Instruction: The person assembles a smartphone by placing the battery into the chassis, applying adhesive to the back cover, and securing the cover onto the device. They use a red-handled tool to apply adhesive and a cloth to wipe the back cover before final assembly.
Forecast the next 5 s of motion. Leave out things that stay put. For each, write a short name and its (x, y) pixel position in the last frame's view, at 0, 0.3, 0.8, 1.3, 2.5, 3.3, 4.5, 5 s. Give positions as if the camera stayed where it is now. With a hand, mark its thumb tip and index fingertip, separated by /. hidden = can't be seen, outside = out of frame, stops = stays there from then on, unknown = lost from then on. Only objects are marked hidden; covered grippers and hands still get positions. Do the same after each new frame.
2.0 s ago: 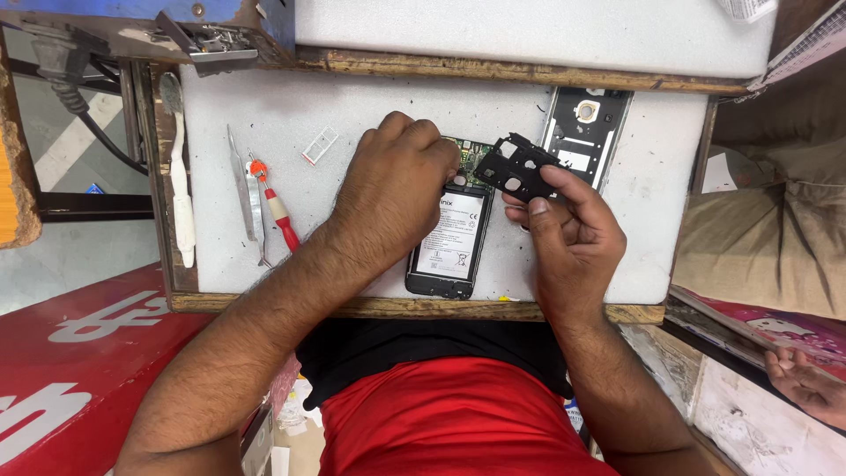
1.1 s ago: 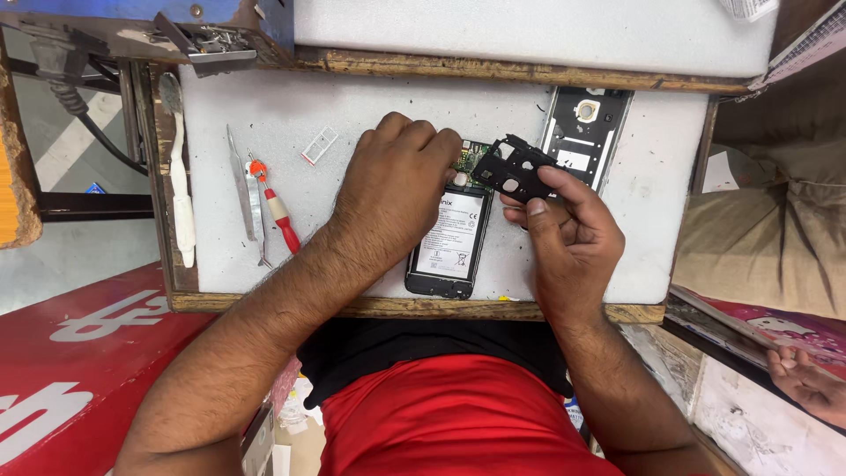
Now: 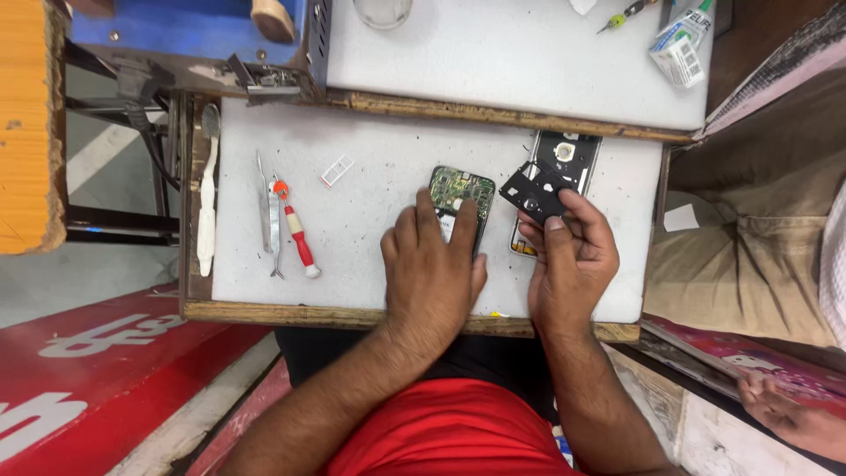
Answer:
opened black smartphone with battery: (457, 218) (453, 238) (438, 236) (438, 236) (433, 235) (435, 233) (424, 242) (423, 239)
black plastic motherboard cover: (538, 190) (521, 204) (476, 268) (473, 281) (486, 218) (491, 222) (459, 222) (461, 225)
left hand: (481, 261)/(465, 198) (450, 279)/(465, 217) (470, 299)/(473, 244) (472, 329)/(468, 276) (480, 262)/(484, 221) (461, 256)/(474, 218) (299, 254)/(261, 221) (392, 295)/(383, 222)
right hand: (555, 218)/(563, 190) (543, 221)/(559, 191) (478, 301)/(489, 300) (486, 314)/(482, 310) (505, 276)/(505, 252) (499, 296)/(499, 258) (463, 255)/(461, 206) (460, 259)/(471, 197)

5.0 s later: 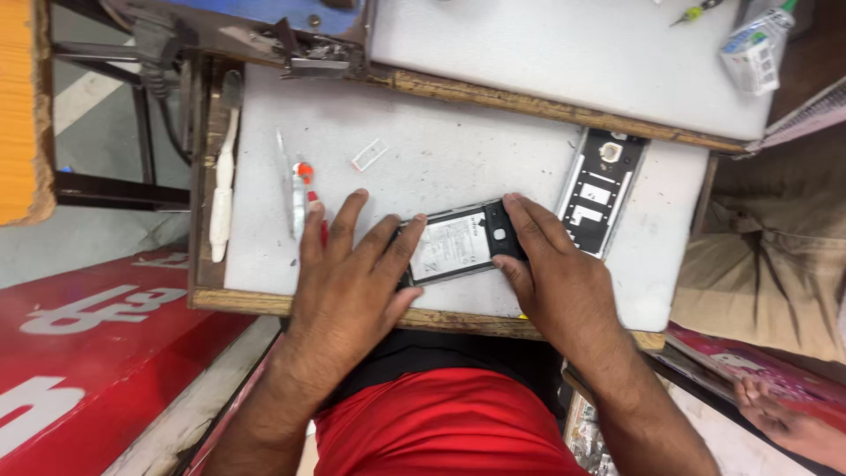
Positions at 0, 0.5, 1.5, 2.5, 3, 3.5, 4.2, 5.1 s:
opened black smartphone with battery: (460, 242) (465, 218) stops
black plastic motherboard cover: (502, 230) (515, 221) (511, 223) (506, 211) stops
red-handled screwdriver: (313, 205) (313, 205) (313, 205) (278, 183) (259, 193) (272, 183) (553, 201) (436, 206)
curved metal tweezers: (299, 205) (299, 205) (299, 205) (296, 220) (295, 229) (286, 212) (274, 190) (274, 190)
left hand: (420, 297)/(420, 221) (497, 272)/(500, 199) (371, 228)/(365, 190) (281, 205)/(258, 185) (270, 187)/(259, 177) (301, 177)/(298, 176) (558, 215)/(547, 138) (453, 206)/(419, 147)
right hand: (494, 264)/(512, 200) (501, 259)/(528, 202) (501, 262)/(527, 202) (459, 294)/(458, 262) (465, 299)/(463, 272) (463, 299)/(463, 276) (475, 313)/(480, 299) (517, 287)/(511, 263)

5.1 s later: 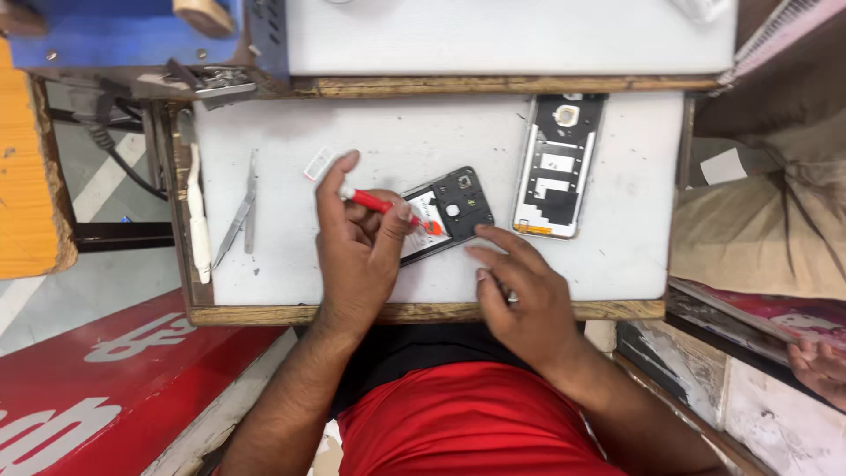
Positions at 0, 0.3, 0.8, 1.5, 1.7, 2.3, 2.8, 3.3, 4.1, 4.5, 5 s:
red-handled screwdriver: (385, 208) (398, 213) (399, 210) (399, 211) (399, 211) (399, 211) (399, 211) (434, 231) (451, 240) (456, 242) (461, 244)
left hand: (400, 205)/(357, 155) (417, 214)/(376, 163) (422, 214)/(380, 166) (421, 210)/(379, 166) (421, 209)/(379, 165) (420, 210)/(378, 166) (421, 213)/(380, 170) (451, 240)/(426, 207) (455, 251)/(499, 234) (455, 255)/(510, 232) (459, 242)/(495, 220)
right hand: (484, 274)/(471, 251) (490, 270)/(476, 235) (490, 267)/(475, 234) (490, 268)/(474, 235) (491, 267)/(475, 234) (490, 268)/(474, 233) (490, 266)/(475, 233) (489, 267)/(474, 232) (558, 216)/(560, 195) (536, 196)/(543, 188) (565, 189)/(578, 192)

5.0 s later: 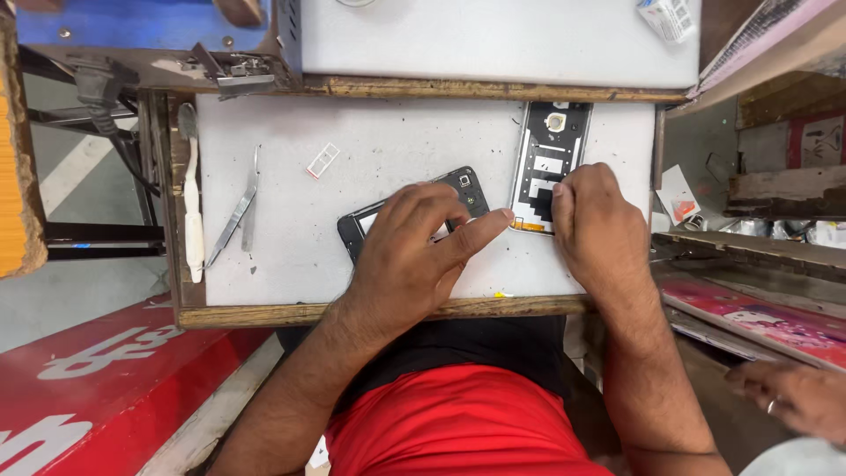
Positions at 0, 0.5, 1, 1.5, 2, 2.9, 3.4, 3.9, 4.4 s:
red-handled screwdriver: (472, 235) (477, 237) (473, 239) (444, 252) (444, 252) (399, 198) (414, 182) (417, 176) (420, 179)
left hand: (467, 234)/(508, 209) (470, 255)/(523, 236) (474, 262)/(510, 242) (470, 260)/(437, 217) (467, 259)/(432, 222) (430, 194)/(388, 166) (438, 185)/(407, 148) (435, 179)/(414, 138) (439, 180)/(416, 145)
right hand: (559, 187)/(570, 189) (534, 229)/(530, 223) (487, 260)/(489, 246) (486, 264)/(490, 255) (481, 265)/(487, 253) (498, 264)/(500, 267) (488, 269)/(507, 284) (488, 268)/(499, 277) (499, 269)/(490, 267)

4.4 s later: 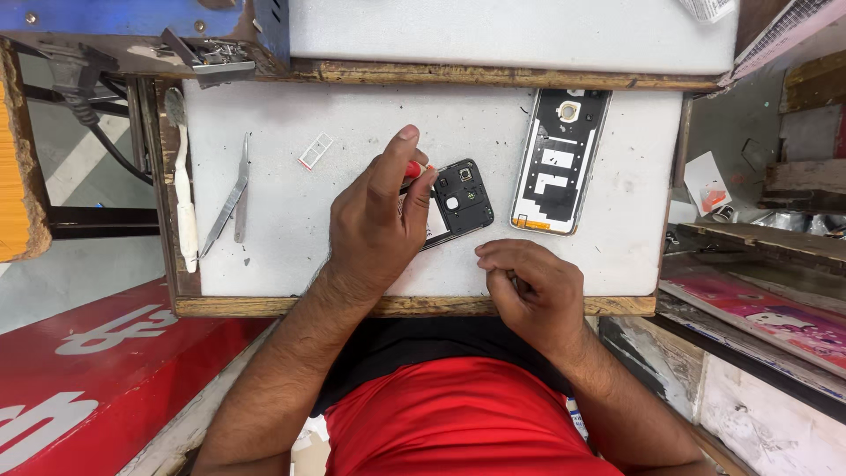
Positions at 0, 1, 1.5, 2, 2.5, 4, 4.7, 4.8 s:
left hand: (434, 171)/(406, 132) (433, 181)/(460, 147) (447, 177)/(495, 146) (446, 175)/(483, 146) (435, 172)/(476, 123) (437, 175)/(460, 126) (427, 179)/(463, 131) (445, 166)/(451, 113)
right hand: (496, 265)/(487, 262) (498, 265)/(487, 262) (495, 262)/(482, 259) (564, 212)/(559, 197) (551, 173)/(559, 166) (473, 263)/(488, 254) stops

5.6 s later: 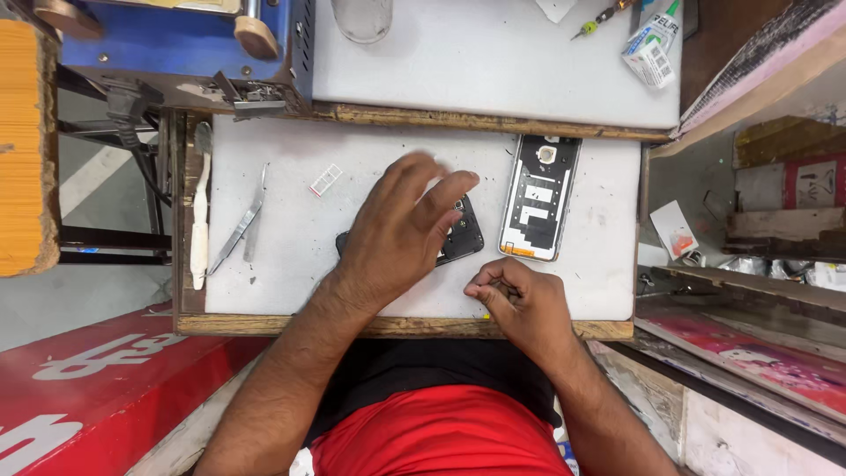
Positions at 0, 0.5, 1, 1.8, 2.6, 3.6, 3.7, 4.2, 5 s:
red-handled screwdriver: hidden (449, 276) (452, 278) (463, 287) (461, 194) (478, 195) (474, 197) hidden hidden
left hand: (452, 215)/(467, 175) (470, 285)/(447, 245) (474, 286)/(453, 252) (481, 293)/(461, 270) (483, 202)/(471, 153) (469, 201)/(510, 169) (482, 203)/(503, 165) (490, 201)/(504, 160) (489, 195)/(510, 158)
right hand: (471, 288)/(481, 282) (473, 292)/(482, 283) (474, 293)/(480, 283) (476, 294)/(482, 282) (492, 283)/(500, 284) (446, 294)/(460, 238) (444, 297)/(460, 246) (446, 298)/(465, 238) (451, 295)/(465, 247)

